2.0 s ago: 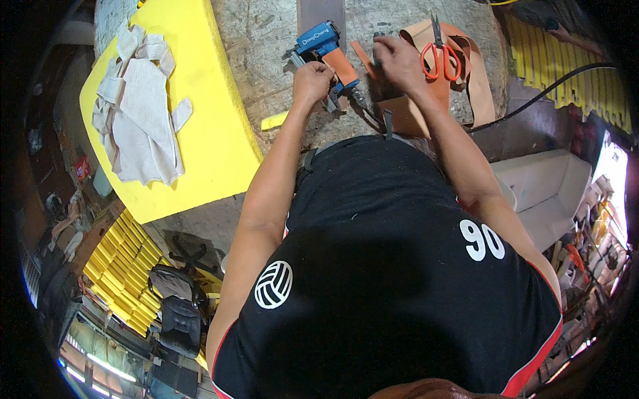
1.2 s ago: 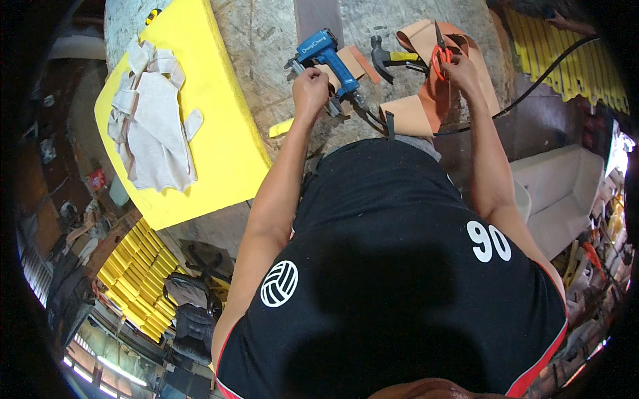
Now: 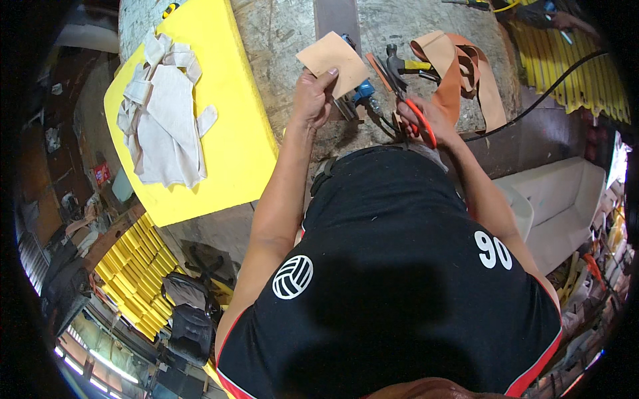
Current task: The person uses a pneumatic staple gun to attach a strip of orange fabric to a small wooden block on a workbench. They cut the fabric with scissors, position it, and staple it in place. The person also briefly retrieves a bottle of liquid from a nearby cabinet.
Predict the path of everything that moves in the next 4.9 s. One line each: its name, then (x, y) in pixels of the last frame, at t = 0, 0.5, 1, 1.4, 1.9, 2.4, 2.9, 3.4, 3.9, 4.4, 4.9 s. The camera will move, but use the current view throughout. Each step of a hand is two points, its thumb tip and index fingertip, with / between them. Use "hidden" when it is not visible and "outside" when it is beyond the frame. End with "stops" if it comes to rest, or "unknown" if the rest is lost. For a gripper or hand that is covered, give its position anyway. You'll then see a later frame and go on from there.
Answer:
blue pneumatic staple gun: (359, 92) (359, 92) (359, 92) (359, 92) (359, 92) (359, 92) (359, 92) (359, 92) (359, 92) (334, 52) (326, 52)
orange-handled scissors: (407, 102) (394, 106) (391, 106) (389, 106) (387, 107) (385, 104) (385, 103) (424, 64) (442, 63) stops
small tan-orange fabric piece: (333, 62) (332, 60) (334, 62) (338, 64) (340, 70) (346, 76) (352, 79) (346, 87) (359, 83) (355, 79) (351, 82)
left hand: (336, 69)/(333, 55) (341, 70)/(332, 53) (343, 70)/(336, 55) (347, 73)/(340, 57) (345, 71)/(340, 57) (354, 76)/(349, 63) (361, 80)/(356, 67) (347, 87)/(345, 76) (353, 71)/(346, 62) (354, 86)/(353, 80) (346, 85)/(351, 81)
right hand: (396, 106)/(402, 116) (384, 110)/(389, 117) (381, 112)/(389, 116) (379, 112)/(388, 117) (378, 114)/(390, 120) (376, 112)/(384, 116) (375, 108)/(382, 114) (418, 68)/(432, 72) (367, 65)/(376, 62) (364, 74)/(365, 67) (353, 76)/(354, 73)

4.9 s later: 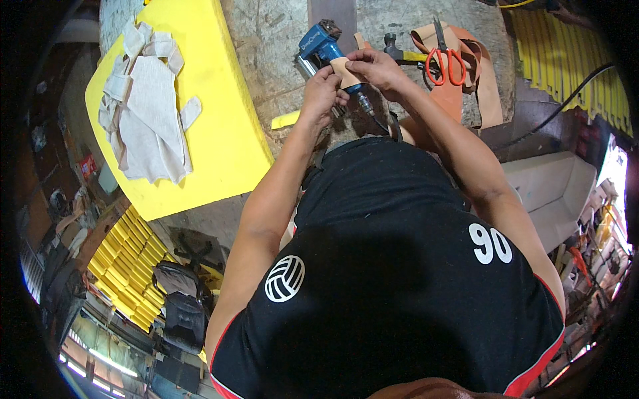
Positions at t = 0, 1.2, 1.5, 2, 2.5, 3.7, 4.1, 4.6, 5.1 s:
blue pneumatic staple gun: (326, 50) (305, 75) (300, 85) (297, 92) (291, 91) (307, 73) (304, 75) (325, 75) (331, 67)
small tan-orange fabric piece: (345, 72) (329, 86) (322, 92) (318, 99) (317, 94) (339, 81) (335, 78) (340, 88) (347, 73)
left hand: (340, 75)/(345, 70) (332, 87)/(336, 79) (327, 91)/(327, 90) (317, 96)/(321, 96) (316, 101)/(317, 94) (338, 89)/(343, 85) (333, 91)/(334, 87) (326, 77)/(335, 75) (338, 68)/(346, 70)
right hand: (348, 65)/(349, 62) (340, 81)/(338, 79) (332, 88)/(335, 83) (329, 91)/(331, 86) (324, 95)/(324, 86) (343, 78)/(343, 80) (338, 80)/(338, 78) (350, 62)/(337, 71) (367, 46)/(339, 64)

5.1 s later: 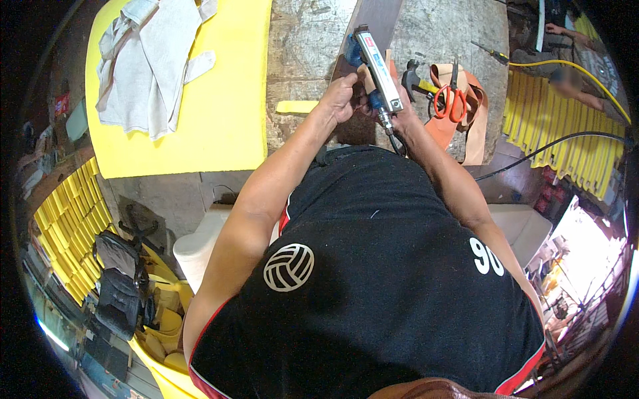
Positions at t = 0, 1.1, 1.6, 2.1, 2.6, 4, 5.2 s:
blue pneumatic staple gun: (371, 68) (382, 63) (368, 34) (331, 18) (357, 66) (363, 78) (362, 81)
small tan-orange fabric piece: (367, 81) (382, 75) (368, 54) (331, 33) (345, 84) (350, 94) (349, 97)
black air hose: (539, 150) (534, 178) (551, 173) (542, 189) (545, 123) stops
left hand: (360, 73)/(367, 78) (378, 66)/(389, 63) (369, 42)/(376, 39) (326, 20)/(334, 19) (351, 80)/(354, 69) (360, 85)/(355, 82) (360, 93)/(352, 85)
right hand: (396, 63)/(363, 71) (395, 113)/(395, 112) (388, 86)/(398, 83) (408, 90)/(416, 84) (386, 80)/(378, 75) (377, 104)/(385, 88) (369, 102)/(374, 87)

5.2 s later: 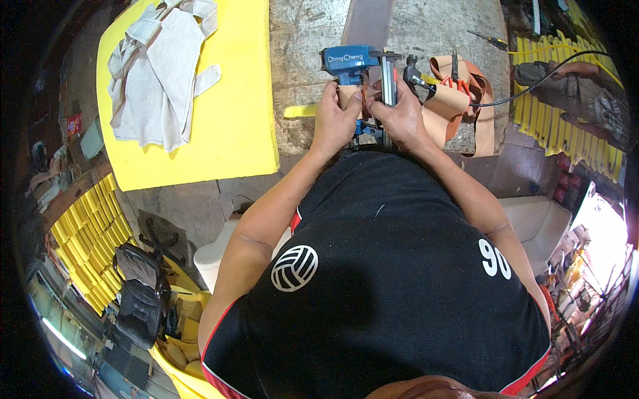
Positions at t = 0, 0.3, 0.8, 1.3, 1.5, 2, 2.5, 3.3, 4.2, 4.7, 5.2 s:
blue pneumatic staple gun: (359, 80) (354, 79) (359, 82) (356, 82) (356, 82) (357, 75) (356, 59) (373, 65) (371, 80) (358, 77) (376, 71)
small tan-orange fabric piece: (349, 97) (343, 98) (346, 98) (345, 98) (346, 99) (346, 91) (346, 78) (368, 82) (365, 98) (353, 92) (371, 86)
left hand: (359, 92)/(351, 85) (354, 95)/(339, 91) (355, 92)/(350, 86) (352, 90)/(351, 83) (349, 90)/(351, 83) (363, 94)/(355, 73) (357, 83)/(337, 60) (378, 105)/(360, 71) (362, 110)/(357, 91) (354, 95)/(352, 87) (368, 97)/(363, 88)
right hand: (368, 99)/(372, 84) (365, 104)/(368, 84) (365, 102)/(367, 84) (366, 102)/(367, 81) (366, 101)/(365, 79) (371, 96)/(369, 73) (381, 75)/(386, 64) (375, 81)/(369, 77) (371, 100)/(365, 95) (362, 95)/(357, 92) (359, 79)/(355, 92)

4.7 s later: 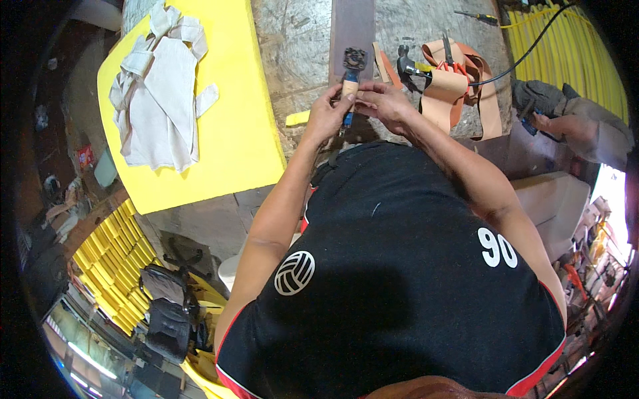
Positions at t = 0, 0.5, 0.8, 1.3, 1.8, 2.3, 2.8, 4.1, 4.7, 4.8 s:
blue pneumatic staple gun: (351, 76) (369, 67) (383, 79) (399, 66) (358, 68) (346, 75) (345, 50) (333, 54) (405, 100) (405, 100)
small tan-orange fabric piece: (349, 91) (366, 82) (386, 102) (372, 92) (359, 83) (335, 88) hidden hidden hidden hidden
left hand: (350, 94)/(348, 87) (364, 94)/(358, 86) (359, 99)/(357, 92) (369, 101)/(367, 92) (361, 89)/(357, 78) (335, 79)/(340, 82) (333, 42)/(332, 52) (334, 52)/(312, 49) (488, 162)/(490, 154) (495, 182)/(495, 177)
right hand: (358, 93)/(354, 91) (353, 77)/(352, 91) (380, 80)/(379, 88) (397, 68)/(387, 80) (357, 74)/(352, 81) (365, 109)/(366, 95) (422, 160)/(426, 155) (399, 234)/(399, 235) (458, 217)/(456, 217) (466, 218)/(464, 216)

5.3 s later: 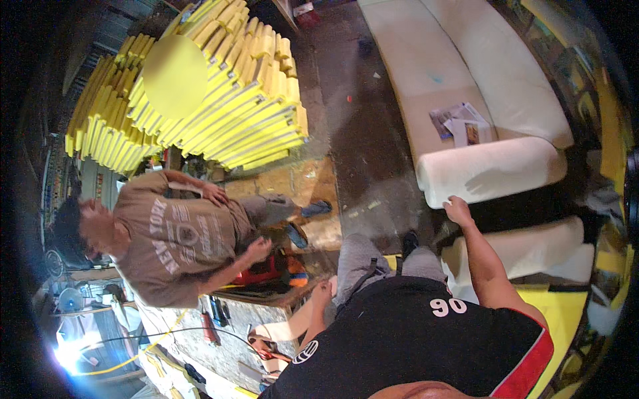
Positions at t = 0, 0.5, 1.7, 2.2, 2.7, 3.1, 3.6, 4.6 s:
green-capped bottle of amber liquid: hidden hidden hidden outside outside outside outside (268, 72)
left hand: (333, 282)/(331, 283) (321, 197)/(324, 202) (300, 58)/(298, 63) (284, 29)/(284, 33) (300, 12)/(302, 17) (311, 20)/(314, 25) outside (344, 68)/(353, 79)
right hand: (446, 204)/(451, 200) (430, 194)/(434, 192) (339, 5)/(343, 7) outside outside outside outside (272, 96)/(287, 92)

